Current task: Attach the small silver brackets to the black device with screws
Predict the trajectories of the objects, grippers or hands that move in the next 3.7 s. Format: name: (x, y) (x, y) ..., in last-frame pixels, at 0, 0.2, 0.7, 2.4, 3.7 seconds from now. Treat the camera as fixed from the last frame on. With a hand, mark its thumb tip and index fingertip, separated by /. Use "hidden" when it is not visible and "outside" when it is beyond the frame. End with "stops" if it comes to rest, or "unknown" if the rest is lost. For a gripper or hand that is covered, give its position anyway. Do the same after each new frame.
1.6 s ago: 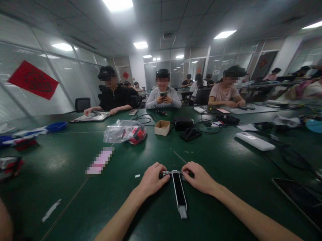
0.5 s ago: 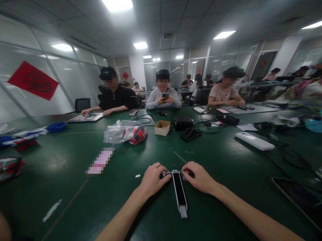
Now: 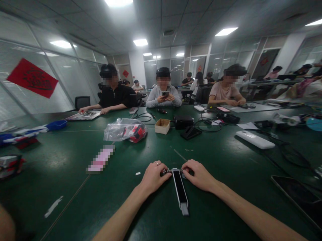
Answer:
left hand: (170, 174)/(168, 172) (170, 173)/(168, 172) (163, 162)/(163, 165) (162, 166)/(163, 167) (162, 166)/(163, 167)

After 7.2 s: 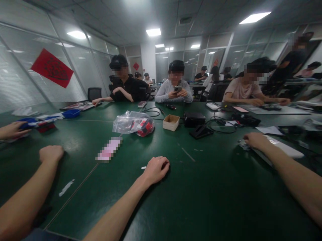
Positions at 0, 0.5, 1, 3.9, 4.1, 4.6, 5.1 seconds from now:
black device with silver frame: (261, 155) (262, 151) (263, 147) hidden (205, 178) (179, 185) (179, 184)

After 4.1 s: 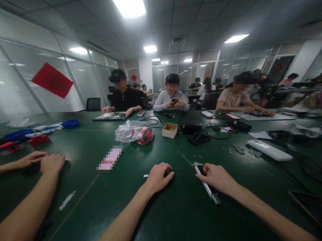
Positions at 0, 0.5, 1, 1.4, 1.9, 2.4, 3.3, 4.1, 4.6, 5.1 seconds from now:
black device with silver frame: (207, 183) (183, 191) stops
right hand: (199, 173)/(205, 175) (180, 171)/(186, 177) (186, 173)/(184, 173) (186, 173)/(184, 173) (186, 173)/(184, 174) (186, 173)/(184, 174) (240, 146)/(246, 145) (220, 148)/(220, 144) (214, 169)/(208, 162) (225, 159)/(223, 151)

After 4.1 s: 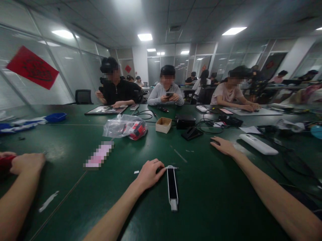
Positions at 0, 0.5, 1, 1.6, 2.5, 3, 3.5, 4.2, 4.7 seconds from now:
right hand: (212, 143)/(212, 139) (204, 165)/(199, 157) (216, 154)/(214, 147) (220, 146)/(223, 143) (205, 151)/(200, 150) (207, 163)/(202, 161) (203, 163)/(201, 164) (199, 158)/(197, 159) (180, 167)/(176, 169)

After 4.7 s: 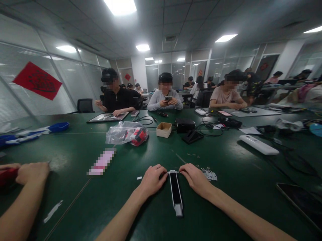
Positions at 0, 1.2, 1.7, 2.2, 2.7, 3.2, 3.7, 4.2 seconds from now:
left hand: (167, 173)/(167, 175) (167, 174)/(168, 175) (168, 173)/(169, 174) (168, 174)/(169, 174) (167, 174)/(169, 174) (172, 176)/(172, 170) (176, 177)/(176, 176) (176, 176)/(175, 175)
right hand: (182, 171)/(179, 173) (180, 174)/(176, 172) (198, 163)/(193, 161) (198, 164)/(198, 166) (197, 163)/(199, 166) (183, 170)/(181, 171) (177, 175)/(173, 176) (177, 174)/(174, 176)

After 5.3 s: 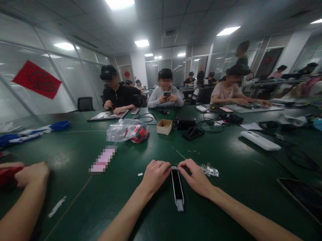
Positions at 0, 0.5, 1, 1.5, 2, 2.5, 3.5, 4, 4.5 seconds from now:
small silver bracket: (214, 172) (214, 172) (214, 172) (214, 172) (212, 169) (211, 166) hidden hidden (221, 163)
right hand: (180, 167)/(178, 169) (182, 169)/(180, 169) (181, 169)/(180, 170) (184, 168)/(181, 167) (209, 175)/(205, 165) (209, 170)/(207, 165) (201, 163)/(203, 165) (200, 155)/(202, 156) (196, 165)/(197, 166)

